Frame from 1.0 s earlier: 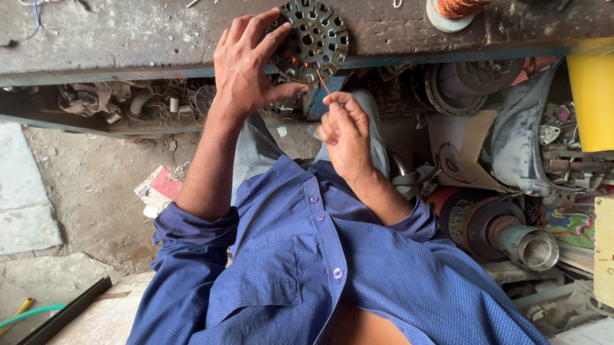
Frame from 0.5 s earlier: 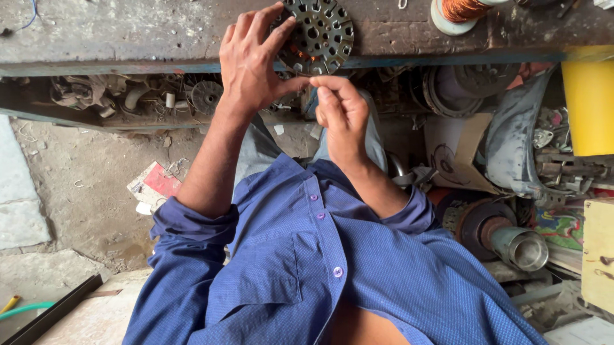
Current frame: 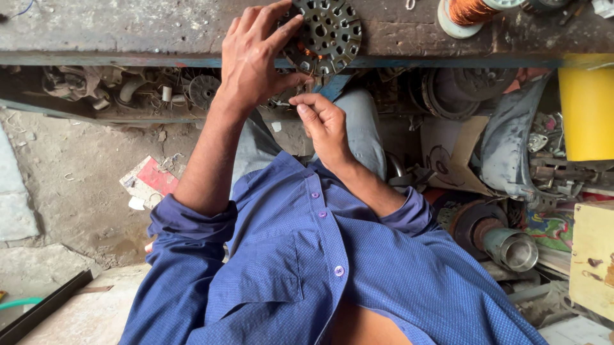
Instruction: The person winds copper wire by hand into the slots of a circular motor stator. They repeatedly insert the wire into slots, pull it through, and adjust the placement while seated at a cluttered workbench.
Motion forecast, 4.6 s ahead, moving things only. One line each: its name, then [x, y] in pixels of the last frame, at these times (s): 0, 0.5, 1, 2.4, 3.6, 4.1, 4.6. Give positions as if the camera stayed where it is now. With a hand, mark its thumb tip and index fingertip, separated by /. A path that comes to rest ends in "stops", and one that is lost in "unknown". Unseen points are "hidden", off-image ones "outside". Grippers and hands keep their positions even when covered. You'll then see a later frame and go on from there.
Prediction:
thin copper wire: [311, 87] [314, 85] [317, 73] [320, 72] [336, 88] [337, 79] [311, 96]
right hand: [301, 107]/[292, 103] [301, 112]/[299, 99] [321, 79]/[311, 83] [322, 89]/[307, 80] [361, 111]/[349, 103] [355, 98]/[344, 87] [302, 125]/[296, 114]

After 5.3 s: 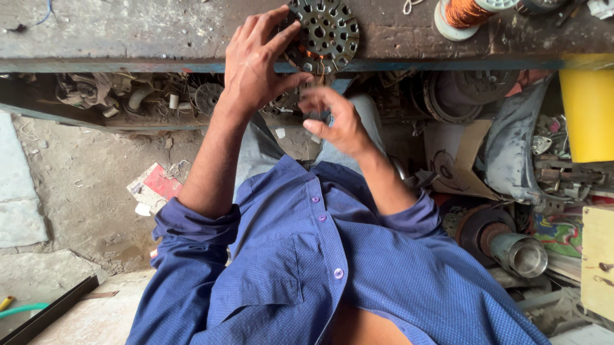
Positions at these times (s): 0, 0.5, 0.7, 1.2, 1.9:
right hand: [307, 121]/[307, 88] [324, 86]/[327, 76] [328, 84]/[328, 79] [322, 84]/[313, 90] [319, 91]/[313, 92]

